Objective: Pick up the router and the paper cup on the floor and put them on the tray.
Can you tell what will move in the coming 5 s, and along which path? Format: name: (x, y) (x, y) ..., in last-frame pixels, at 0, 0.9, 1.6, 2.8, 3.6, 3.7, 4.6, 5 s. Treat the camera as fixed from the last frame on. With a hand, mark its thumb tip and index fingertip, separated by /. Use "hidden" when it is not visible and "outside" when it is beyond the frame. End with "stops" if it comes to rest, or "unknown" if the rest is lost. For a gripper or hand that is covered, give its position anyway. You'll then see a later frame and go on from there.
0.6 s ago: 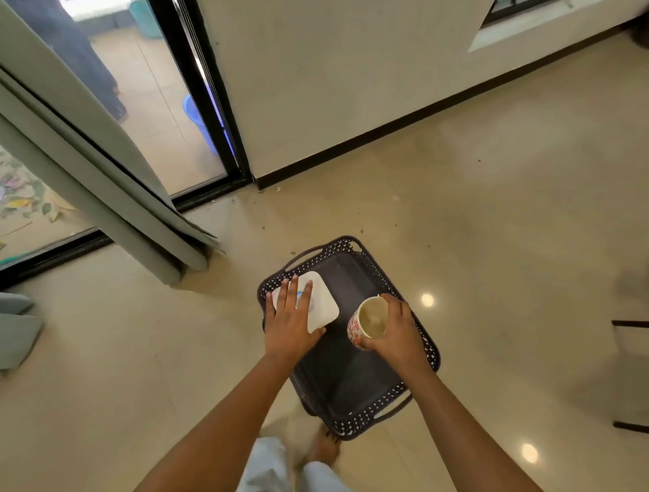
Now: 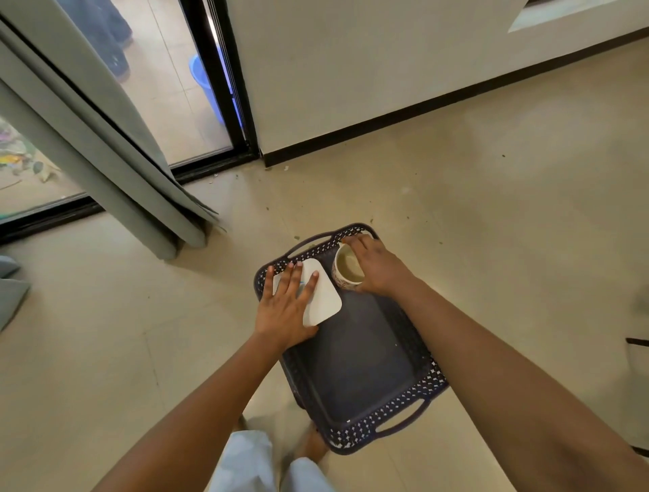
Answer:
patterned paper cup with brownish inside: (351, 266) (365, 246) hidden hidden hidden hidden hidden hidden
left hand: (321, 320)/(315, 266) (289, 310)/(273, 281) outside outside outside outside outside unknown
right hand: (351, 287)/(346, 236) (319, 300)/(329, 238) outside outside outside outside outside unknown

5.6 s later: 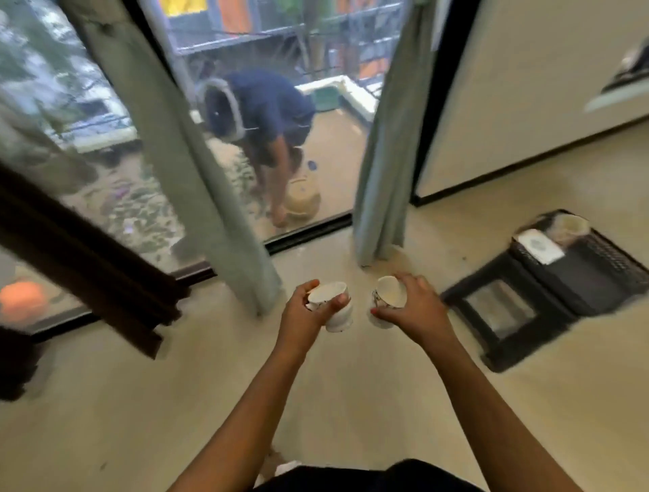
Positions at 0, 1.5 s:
crumpled white patterned paper cup: (332, 305) (643, 257)
white patterned paper cup: (387, 299) (604, 287)
left hand: (349, 298)/(322, 280) (604, 295)/(594, 270)
right hand: (372, 308)/(391, 274) (640, 277)/(616, 262)

